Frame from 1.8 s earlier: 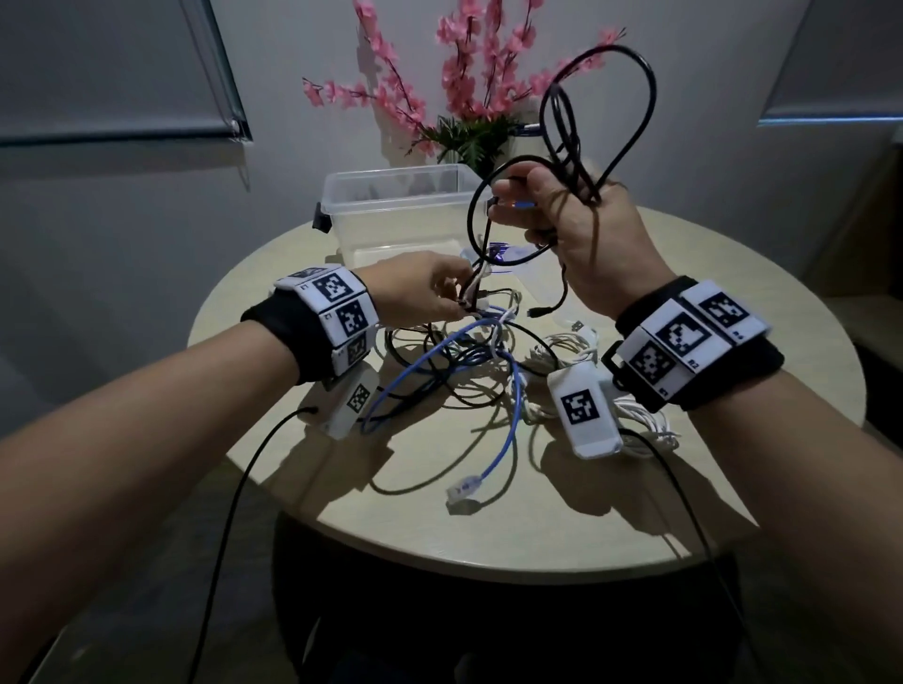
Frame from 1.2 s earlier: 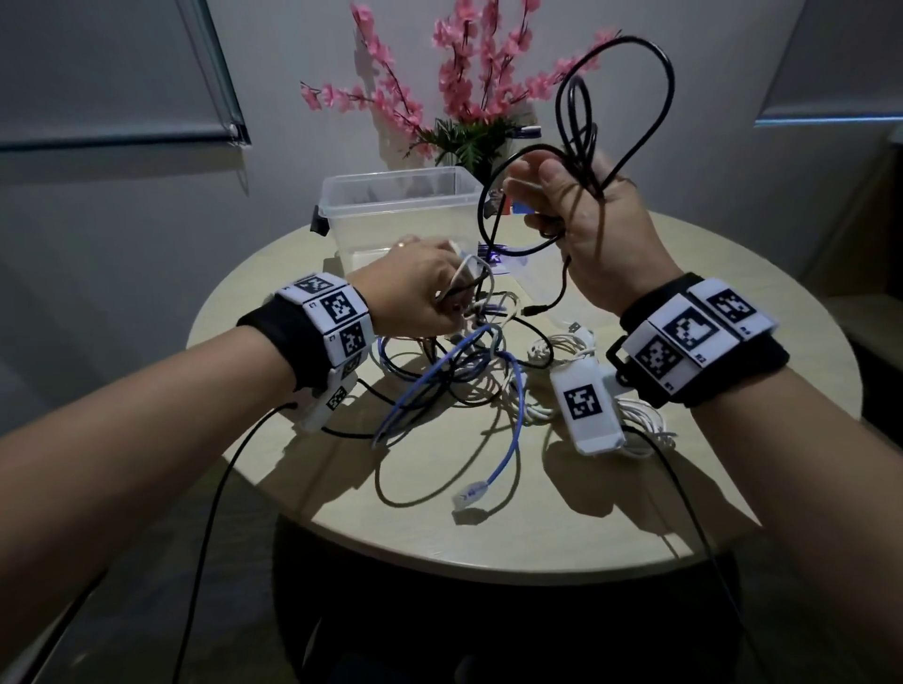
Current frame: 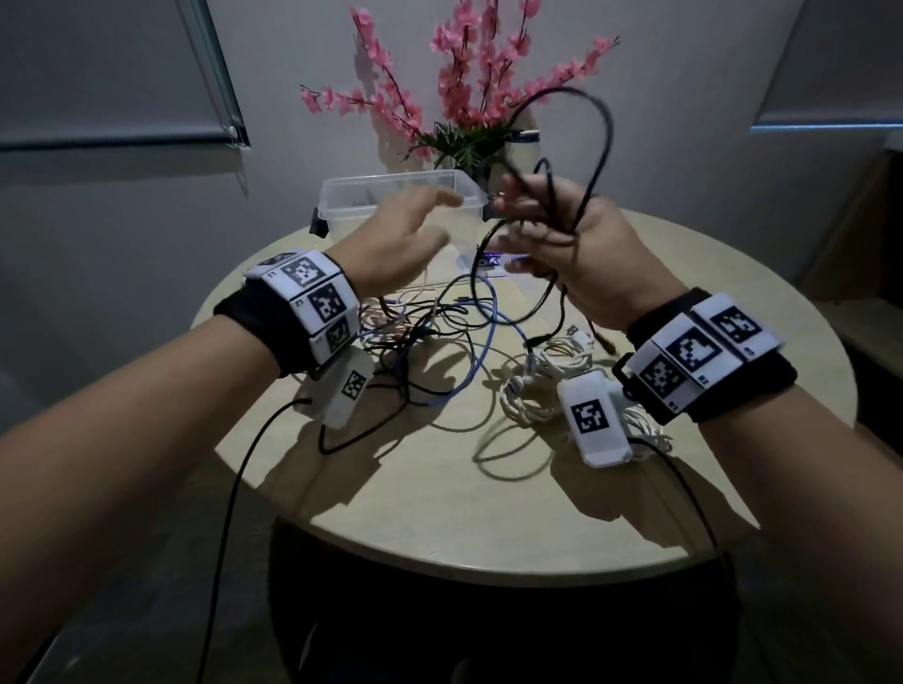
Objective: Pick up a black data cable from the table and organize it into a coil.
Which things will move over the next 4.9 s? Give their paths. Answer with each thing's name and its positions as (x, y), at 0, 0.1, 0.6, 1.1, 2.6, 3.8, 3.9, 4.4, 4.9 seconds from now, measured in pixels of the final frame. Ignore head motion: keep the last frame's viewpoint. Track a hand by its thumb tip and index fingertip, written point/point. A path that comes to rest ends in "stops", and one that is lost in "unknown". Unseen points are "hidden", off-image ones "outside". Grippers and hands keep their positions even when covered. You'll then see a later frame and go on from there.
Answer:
black USB data cable: (547, 212) (529, 247) (573, 280) (532, 265) (486, 197) (479, 183) (454, 172) (463, 215) (554, 298)
left hand: (452, 224)/(460, 198) (468, 166)/(482, 184) (411, 251)/(426, 259) (536, 240)/(521, 243) (366, 102)/(394, 123) (413, 233)/(432, 198) (419, 222)/(443, 192) (414, 199)/(438, 172) (441, 292)/(452, 284)
right hand: (500, 234)/(497, 187) (493, 279)/(485, 209) (543, 244)/(526, 212) (537, 220)/(526, 244) (532, 266)/(528, 301) (523, 251)/(544, 234) (504, 286)/(499, 279) (521, 371)/(507, 375) (622, 164)/(614, 174)

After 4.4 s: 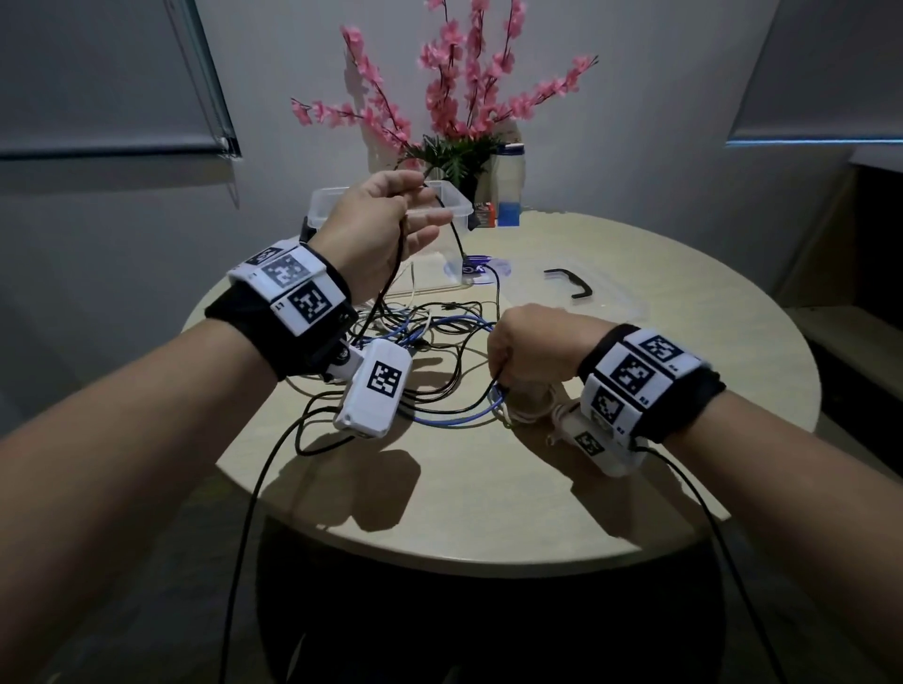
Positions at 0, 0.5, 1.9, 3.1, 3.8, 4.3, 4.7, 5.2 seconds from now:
black USB data cable: (446, 223) (533, 302) (535, 291) (535, 235) (539, 232) (530, 251) (524, 236) (618, 160)
left hand: (399, 208)/(422, 182) (427, 297)/(437, 289) (486, 342)/(475, 356) (471, 291)/(463, 307) (498, 310)/(479, 323) (483, 261)/(473, 273) (489, 263)/(479, 283) (482, 297)/(475, 311)
right hand: (503, 372)/(490, 376) (593, 175)/(584, 184) (601, 195)/(566, 190) (520, 237)/(508, 259) (563, 172)/(534, 193) (516, 253)/(510, 284) (559, 167)/(555, 215) (582, 174)/(566, 191)

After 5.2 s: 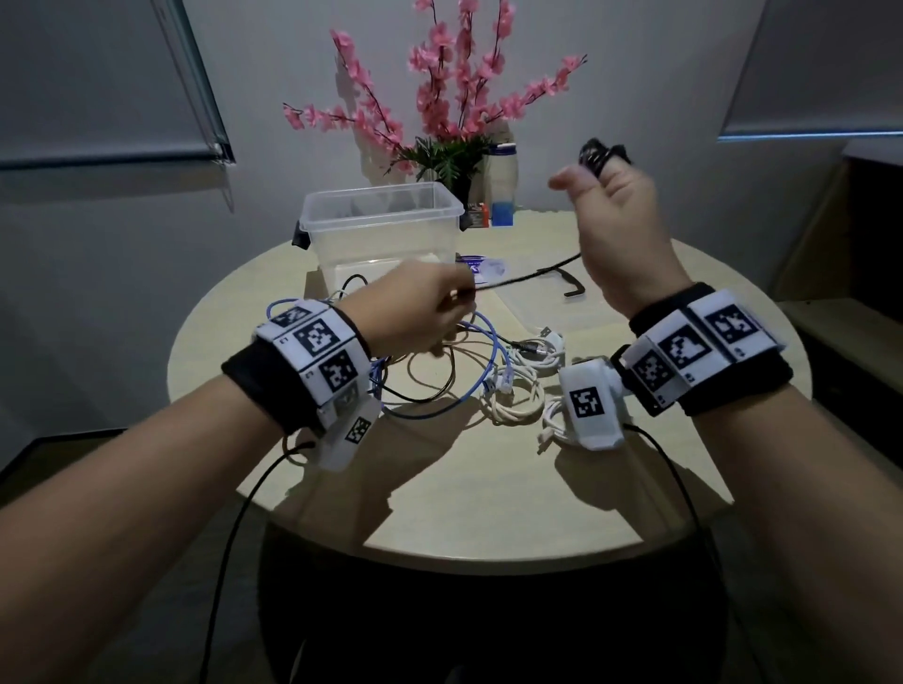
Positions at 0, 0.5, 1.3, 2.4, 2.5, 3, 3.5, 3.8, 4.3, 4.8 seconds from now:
black USB data cable: (601, 158) (504, 249) (536, 228) (498, 258) (501, 261) (514, 269) (486, 283) (491, 276) (497, 275) (532, 267)
left hand: (471, 297)/(465, 310) (471, 229)/(474, 248) (479, 258)/(493, 262) (488, 221)/(482, 256) (487, 217)/(468, 261) (462, 287)/(466, 288) (442, 255)/(442, 256) (479, 268)/(496, 275) (503, 271)/(503, 295) (511, 322)/(492, 311)
right hand: (566, 173)/(551, 190) (524, 183)/(537, 232) (520, 242)/(516, 268) (516, 241)/(498, 241) (516, 244)/(505, 254) (538, 258)/(534, 271) (504, 270)/(498, 287) (512, 264)/(506, 278) (518, 257)/(513, 272) (551, 235)/(544, 244)

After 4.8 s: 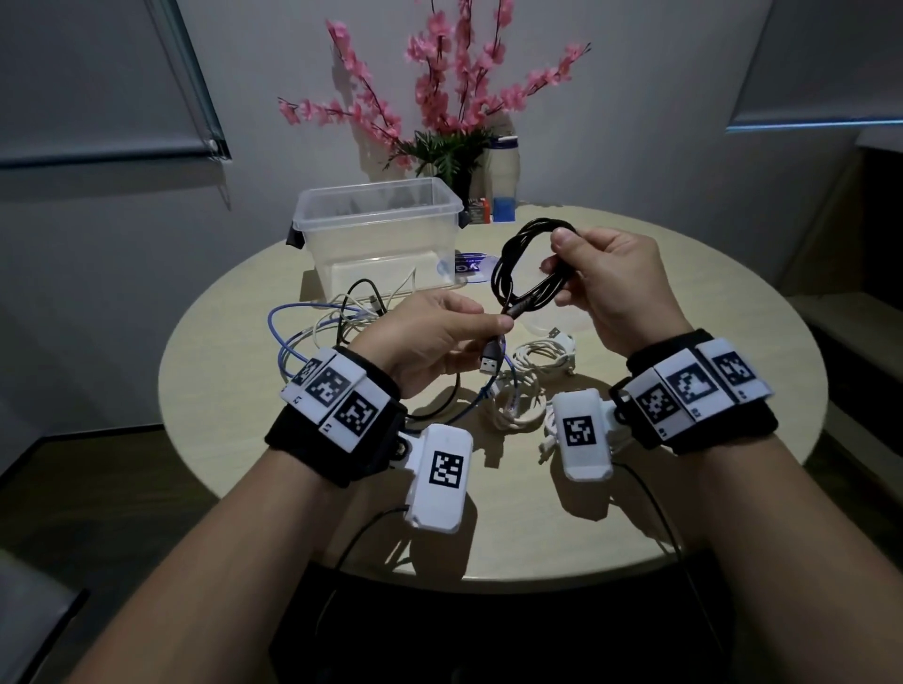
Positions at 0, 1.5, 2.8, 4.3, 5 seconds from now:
black USB data cable: (532, 268) (481, 266) (499, 304) (491, 314) (497, 301)
left hand: (510, 327)/(490, 315) (469, 245)/(488, 272) (476, 272)/(492, 288) (493, 271)/(500, 264) (447, 292)/(460, 296)
right hand: (552, 234)/(545, 244) (498, 275)/(495, 282) (530, 262)/(520, 261) (502, 291)/(495, 277) (513, 279)/(504, 261)

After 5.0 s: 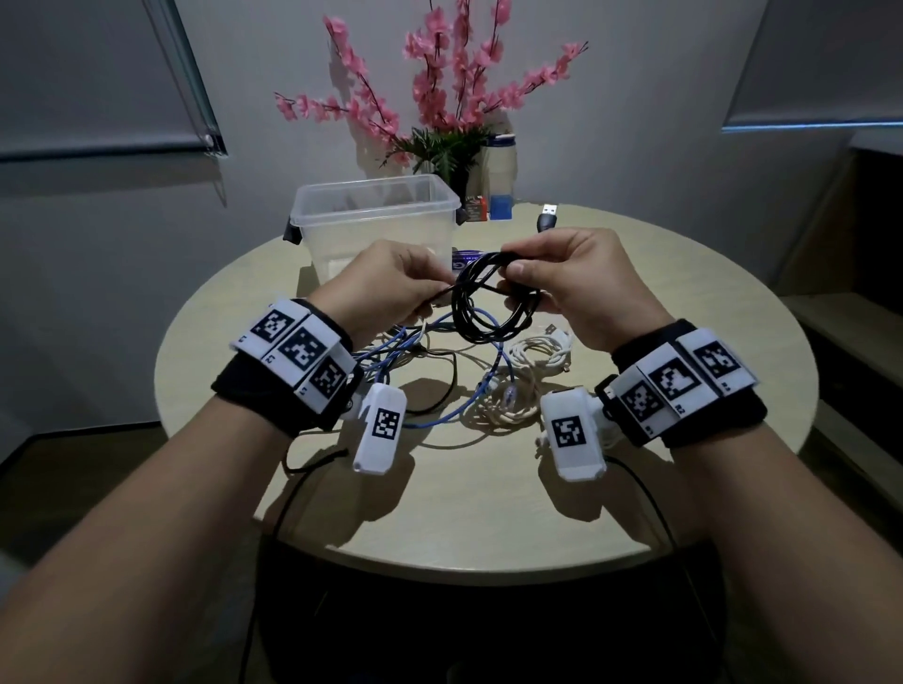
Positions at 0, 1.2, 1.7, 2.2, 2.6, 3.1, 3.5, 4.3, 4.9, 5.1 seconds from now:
black USB data cable: (494, 296) (493, 299) (493, 308) (492, 306) (516, 287) (499, 298) stops
left hand: (445, 287)/(457, 291) (487, 255)/(466, 256) (486, 281)/(504, 280) (482, 255)/(503, 276) (509, 269)/(527, 270) (489, 248)/(510, 245) (489, 241)/(496, 258) (503, 235)/(502, 260) (511, 259)/(510, 264) (512, 267)/(525, 266)
right hand: (510, 274)/(501, 256) (504, 278)/(515, 259) (501, 281)/(509, 263) (503, 272)/(503, 253) (526, 244)/(530, 225) (520, 269)/(510, 241) (524, 261)/(517, 237) (519, 263)/(519, 233) (528, 248)/(528, 233) (528, 248)/(536, 230)

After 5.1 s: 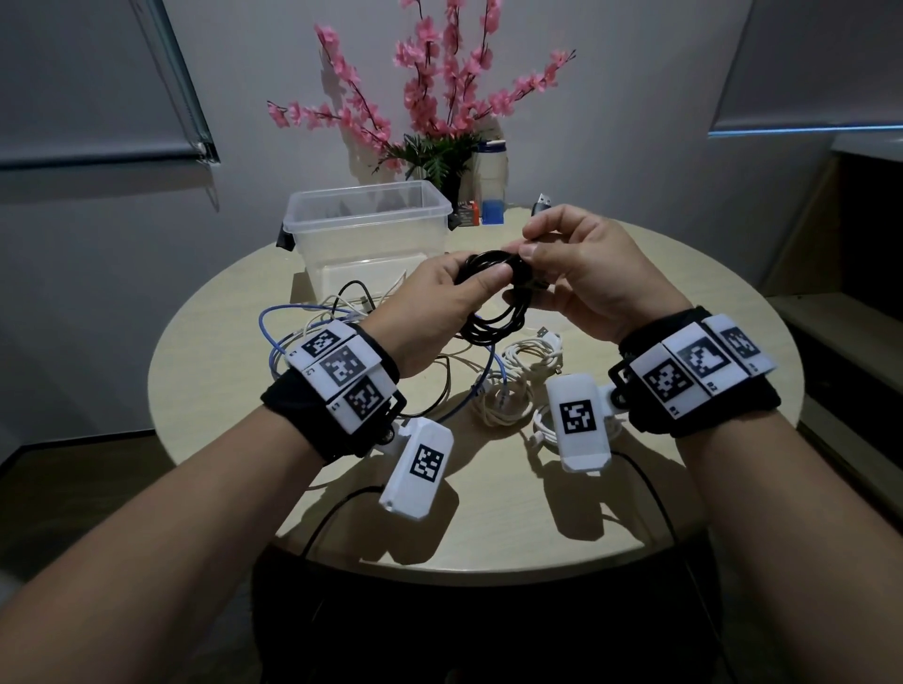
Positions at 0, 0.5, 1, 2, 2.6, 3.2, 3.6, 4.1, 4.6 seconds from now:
left hand: (502, 271)/(515, 270) (501, 243)/(500, 278) (474, 260)/(485, 253) (475, 228)/(474, 252) (463, 225)/(466, 246) (480, 257)/(491, 277) (478, 254)/(493, 276) (487, 259)/(496, 265) (473, 251)/(495, 275)
right hand: (518, 253)/(525, 235) (519, 261)/(495, 252) (526, 262)/(500, 255) (523, 271)/(500, 266) (503, 272)/(474, 263) (503, 274)/(482, 262) (504, 302)/(494, 276) (512, 280)/(490, 283) (509, 284)/(501, 263)

